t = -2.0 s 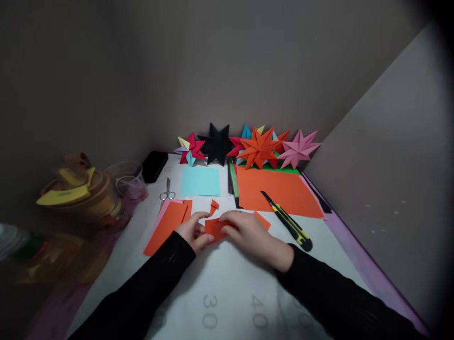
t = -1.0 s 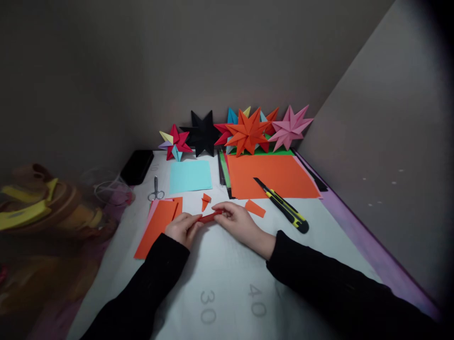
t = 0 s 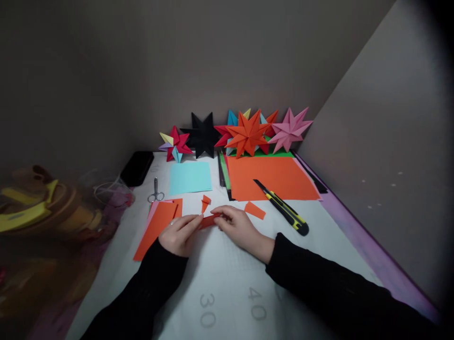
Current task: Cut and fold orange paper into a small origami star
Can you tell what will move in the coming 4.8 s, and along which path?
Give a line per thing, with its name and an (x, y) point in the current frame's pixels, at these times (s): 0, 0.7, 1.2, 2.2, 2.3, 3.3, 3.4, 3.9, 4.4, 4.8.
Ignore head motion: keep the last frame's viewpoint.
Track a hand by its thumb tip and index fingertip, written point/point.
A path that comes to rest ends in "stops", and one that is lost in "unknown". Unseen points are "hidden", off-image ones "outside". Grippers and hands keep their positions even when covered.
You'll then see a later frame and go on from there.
small orange paper rectangle: (208, 222) (207, 223) (208, 227) (208, 229) (208, 229) (203, 219) (206, 220) (205, 219) (205, 220) (218, 209)
left hand: (194, 226)/(203, 217) (199, 226)/(200, 225) (201, 228)/(203, 225) (202, 230)/(205, 228) (202, 230)/(205, 228) (195, 220)/(196, 222) (196, 221)/(197, 221) (195, 222)/(197, 221) (197, 223)/(199, 227) (166, 226)/(162, 222)
right hand: (218, 219)/(212, 214) (217, 218)/(211, 214) (216, 219)/(214, 228) (217, 223)/(216, 231) (217, 223)/(217, 232) (216, 216)/(213, 220) (214, 219)/(212, 221) (215, 216)/(211, 217) (213, 217)/(210, 221) (224, 206)/(227, 216)

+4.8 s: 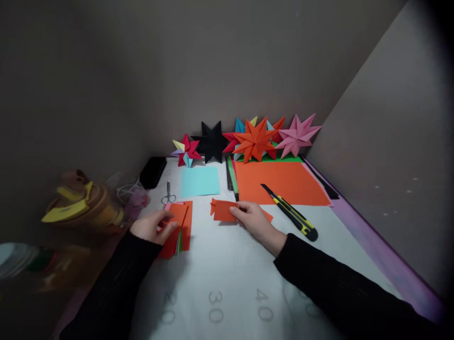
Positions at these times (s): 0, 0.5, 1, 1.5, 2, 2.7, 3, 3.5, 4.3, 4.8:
small orange paper rectangle: (226, 212) (224, 215) (221, 219) (219, 218) (218, 221) (218, 221) (219, 221) (218, 222) (218, 226) (222, 230)
long orange paper strip: (173, 228) (170, 226) (193, 217) (220, 207) (218, 211) (218, 211) (220, 211) (218, 210) (214, 212) (219, 217)
left hand: (178, 225)/(175, 222) (175, 230)/(166, 219) unknown
right hand: (232, 209)/(235, 218) (231, 212)/(233, 221) (229, 217)/(226, 223) (229, 216)/(226, 218) (224, 221)/(216, 218) (226, 220)/(216, 218) (226, 219)/(217, 217) (226, 220)/(216, 219) (224, 221)/(231, 227) (222, 222)/(220, 223)

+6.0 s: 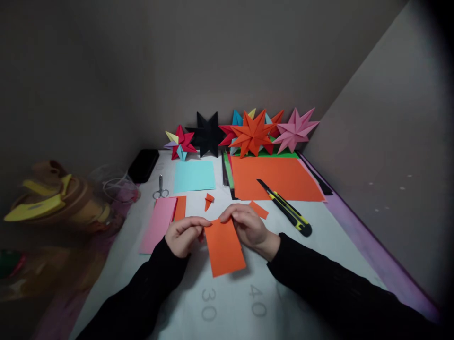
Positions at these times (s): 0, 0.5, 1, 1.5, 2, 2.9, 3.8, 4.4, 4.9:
long orange paper strip: (224, 245) (214, 237) (210, 242) (205, 232) (204, 237) (204, 234) (207, 243) (210, 236) (210, 228)
left hand: (202, 226)/(208, 225) (209, 222)/(206, 229) (211, 220)/(206, 229) (206, 216)/(201, 224) (205, 215)/(198, 224) (208, 218)/(199, 224) (207, 221)/(207, 225) (197, 216)/(190, 227) (204, 225)/(206, 244)
right hand: (231, 218)/(224, 221) (219, 216)/(217, 213) (215, 221)/(214, 224) (213, 225)/(216, 235) (212, 234)/(216, 238) (210, 232)/(218, 240) (216, 237)/(225, 244) (216, 230)/(224, 236) (231, 227)/(217, 229)

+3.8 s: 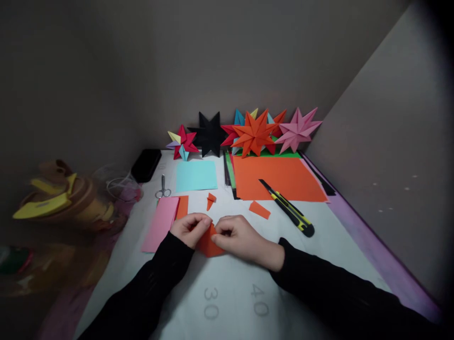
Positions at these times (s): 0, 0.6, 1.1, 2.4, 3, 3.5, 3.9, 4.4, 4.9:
long orange paper strip: (209, 242) (212, 235) (212, 227) (214, 216) (209, 212) stops
left hand: (209, 220)/(209, 224) (200, 215)/(192, 226) (207, 224)/(208, 243) (210, 222)/(210, 222) (210, 221)/(211, 217) (208, 219)/(207, 214) (211, 223)/(206, 214) (212, 224)/(207, 217) (214, 226)/(206, 218)
right hand: (218, 236)/(227, 243) (218, 229)/(226, 235) (233, 226)/(219, 228) (219, 214)/(229, 224) (220, 214)/(220, 212) (217, 232)/(214, 203) (216, 230)/(216, 201) (217, 224)/(222, 223) (217, 223)/(222, 225)

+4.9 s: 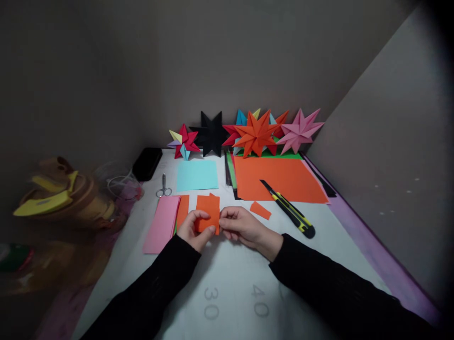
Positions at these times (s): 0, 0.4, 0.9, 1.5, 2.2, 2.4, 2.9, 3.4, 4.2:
long orange paper strip: (208, 214) (208, 215) (212, 220) (213, 226) (215, 227) (213, 226) (218, 229) (217, 236) (215, 236)
left hand: (215, 226)/(207, 218) (214, 225)/(208, 219) (208, 215)/(201, 212) (210, 217)/(209, 217) (212, 219)/(208, 219) (211, 219)/(208, 219) (210, 221)/(210, 216) (206, 221)/(209, 222) (209, 224)/(211, 227)
right hand: (218, 223)/(223, 225) (218, 219)/(222, 222) (220, 217)/(226, 222) (219, 217)/(226, 223) (218, 216)/(228, 223) (219, 217)/(223, 222) (221, 220)/(219, 215) (229, 221)/(221, 225) (220, 226)/(217, 231)

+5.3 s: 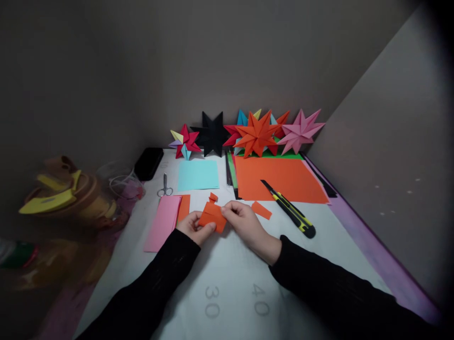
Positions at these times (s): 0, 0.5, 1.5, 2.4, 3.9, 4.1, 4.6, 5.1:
long orange paper strip: (213, 217) (214, 218) (203, 219) (208, 223) (212, 222) (216, 220) (216, 226) (213, 226)
yellow and black utility knife: (291, 211) (291, 211) (291, 211) (291, 211) (291, 211) (291, 211) (291, 211) (284, 202)
left hand: (217, 224)/(210, 221) (213, 220)/(208, 219) (210, 216)/(199, 211) (210, 220)/(204, 219) (210, 218)/(204, 214) (213, 220)/(206, 208) (211, 218)/(207, 217) (207, 217)/(199, 211)
right hand: (223, 209)/(227, 217) (218, 221)/(222, 225) (217, 222)/(214, 209) unknown

